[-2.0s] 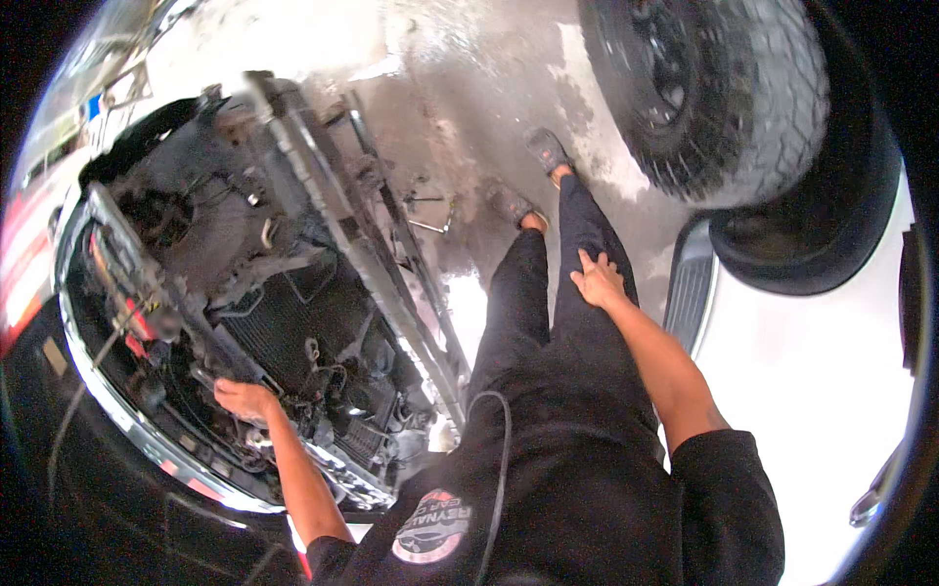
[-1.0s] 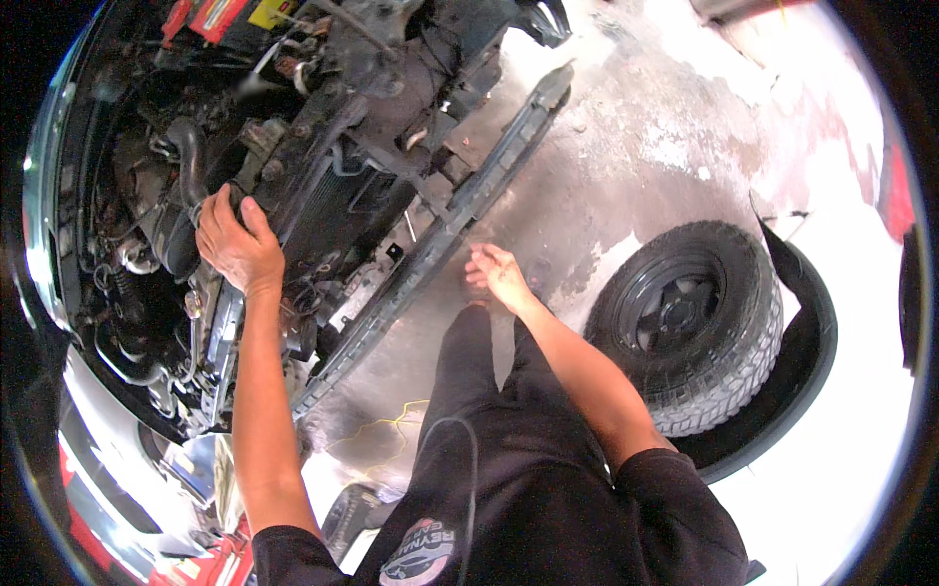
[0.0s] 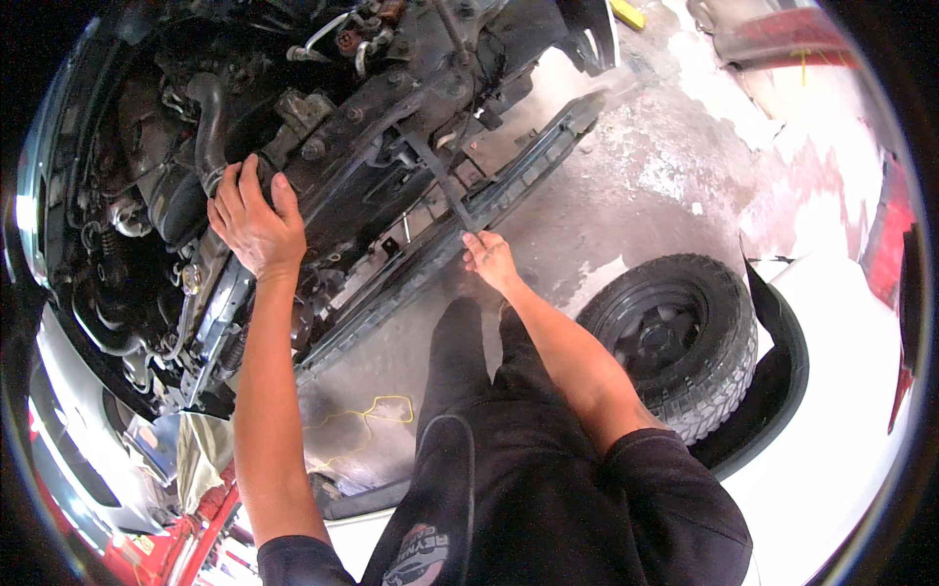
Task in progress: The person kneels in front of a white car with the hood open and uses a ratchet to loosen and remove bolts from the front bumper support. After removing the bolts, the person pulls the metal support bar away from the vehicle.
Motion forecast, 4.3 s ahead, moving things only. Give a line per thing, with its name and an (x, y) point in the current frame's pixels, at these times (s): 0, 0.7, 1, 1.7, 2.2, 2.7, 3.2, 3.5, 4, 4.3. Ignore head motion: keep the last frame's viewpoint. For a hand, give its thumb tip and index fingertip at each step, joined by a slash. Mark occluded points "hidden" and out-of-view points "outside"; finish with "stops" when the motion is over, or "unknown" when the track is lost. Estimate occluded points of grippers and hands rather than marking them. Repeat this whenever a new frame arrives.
right hand: (467, 235)/(472, 252) (545, 320)/(548, 318) (505, 319)/(505, 316) (559, 342)/(560, 337) (569, 335)/(570, 333) (588, 323)/(590, 319) (640, 261)/(637, 261) (636, 254)/(635, 253) (649, 213)/(649, 209) (666, 207)/(664, 205)

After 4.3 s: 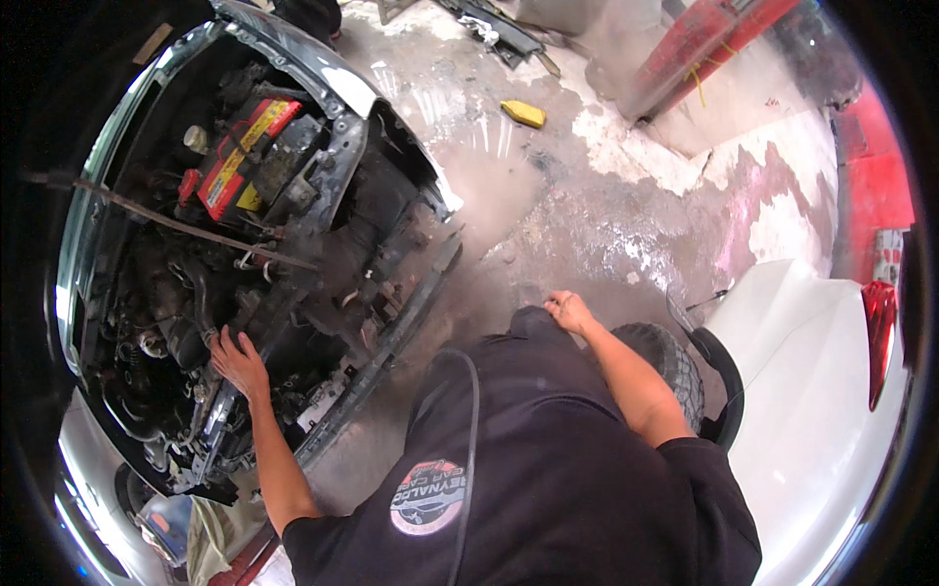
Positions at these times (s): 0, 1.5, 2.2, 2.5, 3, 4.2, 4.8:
left hand: (240, 335)/(226, 327) (255, 334)/(234, 339) (263, 330)/(235, 340) (264, 328)/(235, 338) (273, 326)/(245, 338) (281, 313)/(248, 324) (282, 313)/(247, 323)
right hand: (546, 303)/(549, 300) (600, 328)/(599, 328) (646, 349)/(644, 344) (685, 353)/(678, 350) (696, 356)/(685, 349) (679, 326)/(661, 315) (673, 330)/(651, 317)

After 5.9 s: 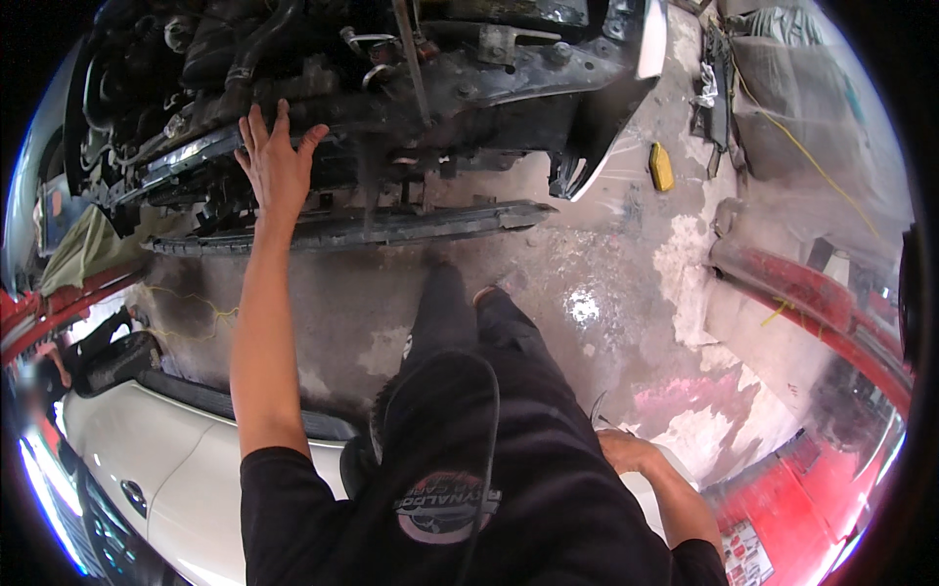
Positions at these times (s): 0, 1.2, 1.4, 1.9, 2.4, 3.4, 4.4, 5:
right hand: (588, 467)/(575, 451) (538, 462)/(535, 435) (534, 466)/(532, 438) (521, 474)/(519, 442) (517, 475)/(514, 440) stops

